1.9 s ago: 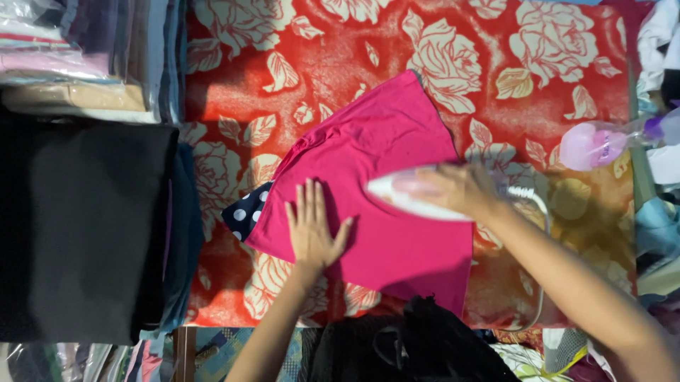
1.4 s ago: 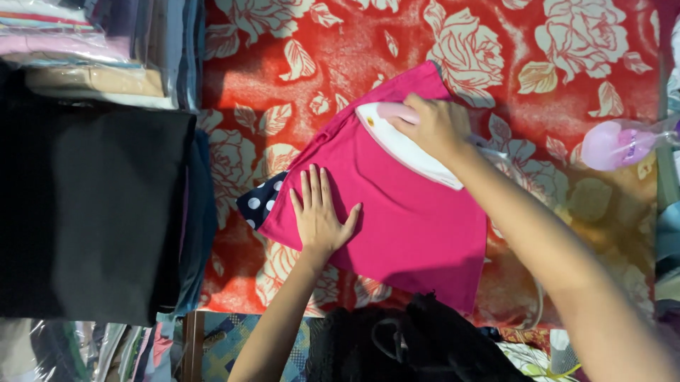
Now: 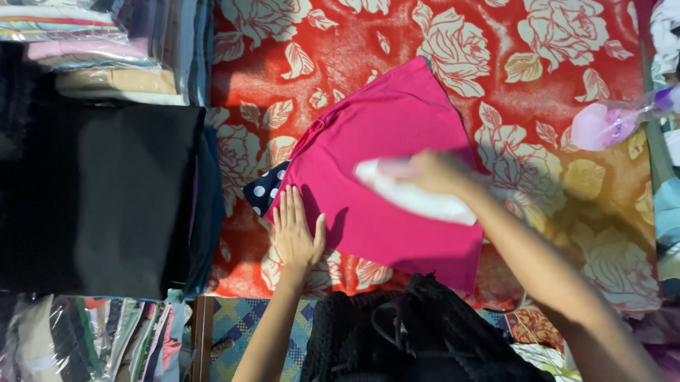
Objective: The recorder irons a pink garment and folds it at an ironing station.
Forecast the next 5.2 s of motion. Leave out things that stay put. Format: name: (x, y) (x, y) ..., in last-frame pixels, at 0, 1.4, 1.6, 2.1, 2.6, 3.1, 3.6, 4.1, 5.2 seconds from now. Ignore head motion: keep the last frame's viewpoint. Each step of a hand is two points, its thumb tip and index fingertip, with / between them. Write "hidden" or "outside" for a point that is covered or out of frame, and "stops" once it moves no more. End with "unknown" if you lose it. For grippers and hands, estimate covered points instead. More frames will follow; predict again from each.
white and pink clothes iron: (419, 191) (359, 229) (396, 203) (405, 256) (354, 232) (444, 174) (436, 127) (450, 166) (417, 141)
left hand: (326, 216)/(297, 189) (291, 228)/(278, 198) (286, 222)/(266, 199) (267, 212)/(248, 203) (263, 213)/(246, 204) (350, 193)/(340, 172) (371, 156)/(353, 126) (376, 114)/(372, 105) (336, 108)/(328, 108)
right hand: (394, 178)/(413, 180) (332, 233)/(349, 223) (378, 191)/(393, 187) (392, 253)/(403, 236) (334, 237)/(328, 222) (440, 152)/(443, 134) (429, 101)/(434, 83) (449, 141)/(460, 127) (402, 119)/(404, 98)

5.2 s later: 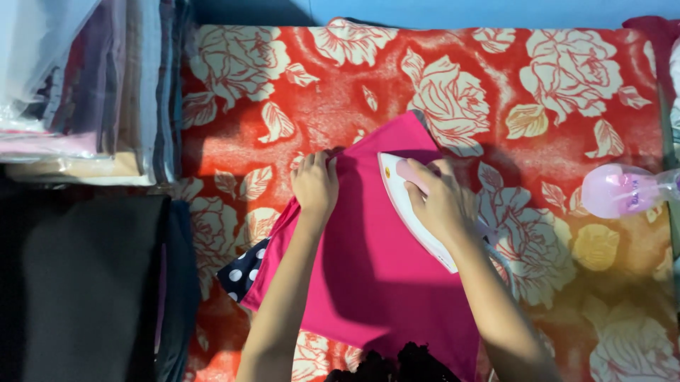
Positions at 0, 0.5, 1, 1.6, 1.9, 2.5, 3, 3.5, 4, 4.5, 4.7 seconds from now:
white and pink clothes iron: (425, 208) (425, 188) (359, 173) (355, 183) (390, 231) (353, 247) (370, 256) (363, 265) (445, 216) (569, 242) (578, 246)
pink garment with polka-dot trim: (374, 249) (374, 249) (374, 249) (374, 249) (374, 249) (374, 249) (374, 249) (374, 249) (374, 249) (381, 260) (388, 250)
left hand: (336, 161)/(327, 162) (361, 224)/(337, 193) (373, 260)/(344, 218) (370, 262)/(341, 220) (369, 279)/(336, 239) (369, 283)/(329, 247) (365, 284)/(325, 250) (364, 283)/(324, 249) (361, 282)/(325, 249) (255, 272)/(221, 265) (259, 262)/(234, 255)
right hand: (408, 184)/(410, 159) (412, 178)/(427, 165) (360, 174)/(378, 149) (361, 167)/(377, 148) (387, 225)/(404, 203) (338, 221)/(361, 201) (349, 219)/(375, 204) (337, 229)/(363, 212) (426, 137)/(458, 143) (544, 158)/(567, 148) (441, 137)/(455, 114)

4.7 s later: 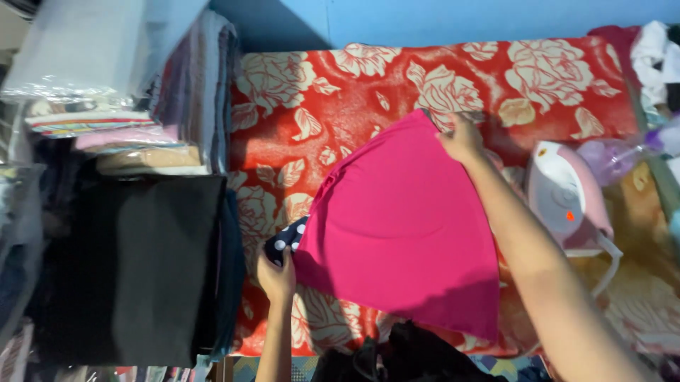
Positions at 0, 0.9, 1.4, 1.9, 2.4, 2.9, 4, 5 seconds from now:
pink garment with polka-dot trim: (402, 228) (471, 32) (400, 173) (396, 187) stops
purple spray bottle: (622, 155) (622, 155) (622, 155) (622, 155) (622, 155) (625, 140) (647, 158) (604, 163)
left hand: (289, 247)/(266, 242) (257, 85)/(251, 70) (279, 220)/(288, 209) (343, 253)/(349, 228) (402, 263)/(405, 246) (394, 282)/(401, 251) (359, 190)/(356, 177) (380, 144)/(378, 139)
right hand: (440, 135)/(449, 116) outside (501, 248)/(503, 238) (445, 249)/(453, 224) (600, 161)/(634, 157) (640, 101)/(661, 105) (664, 133)/outside (626, 178)/(659, 175)

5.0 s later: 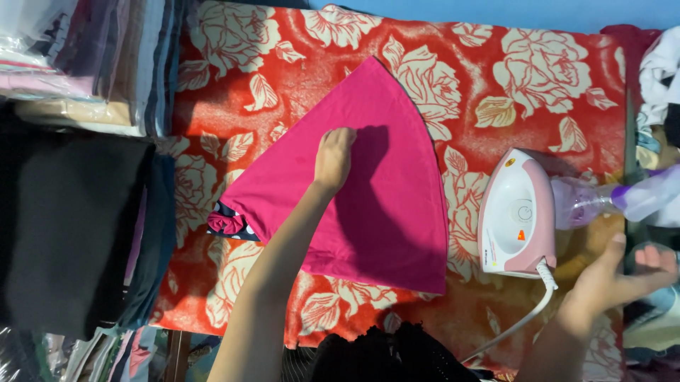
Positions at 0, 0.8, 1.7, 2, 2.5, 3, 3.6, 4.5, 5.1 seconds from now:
white and pink clothes iron: (517, 215) (465, 223) (299, 217) (297, 211) (307, 202) (386, 242) (412, 278) (386, 276) (383, 260)
left hand: (352, 142)/(352, 136) (208, 236)/(190, 231) (214, 226)/(214, 225) (216, 229)/(213, 229) (209, 233)/(203, 232) (209, 232)/(203, 228) (217, 229)/(209, 229) (213, 231)/(205, 232) (212, 232)/(204, 231)
right hand: (621, 238)/(660, 246) (475, 236)/(487, 197) (282, 213)/(276, 191) (276, 203)/(270, 181) (284, 193)/(282, 171) (374, 234)/(377, 208) (405, 274)/(407, 246) (368, 284)/(366, 254) (363, 250)/(370, 220)

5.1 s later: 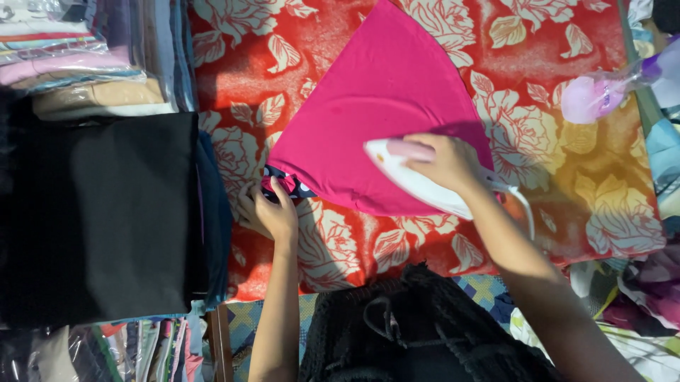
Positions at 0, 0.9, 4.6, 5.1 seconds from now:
white and pink clothes iron: (427, 175) (377, 162) (406, 145) (463, 167)
right hand: (406, 170)/(405, 142) (361, 157)/(353, 140) (412, 127)/(405, 110) (453, 146)/(460, 127)

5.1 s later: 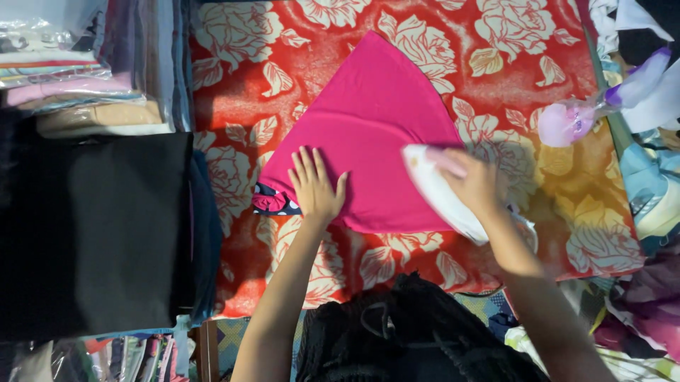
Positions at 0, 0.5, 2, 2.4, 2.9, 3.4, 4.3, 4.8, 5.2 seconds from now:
white and pink clothes iron: (450, 191) (445, 152) (343, 114) (420, 128) (385, 132) (299, 110) (437, 133) (419, 124) (372, 134)
left hand: (347, 174)/(316, 150) (349, 178)/(315, 152) (346, 175)/(312, 150) (333, 186)/(304, 157) (310, 186)/(277, 172) (308, 182)/(276, 171) (308, 185)/(280, 174) stops
right hand: (440, 171)/(447, 153) (436, 138)/(442, 120) (323, 108)/(320, 90) (404, 112)/(406, 93) (369, 121)/(369, 102) (277, 99)/(276, 83) (424, 119)/(426, 99) (406, 113)/(409, 95) (355, 123)/(357, 106)

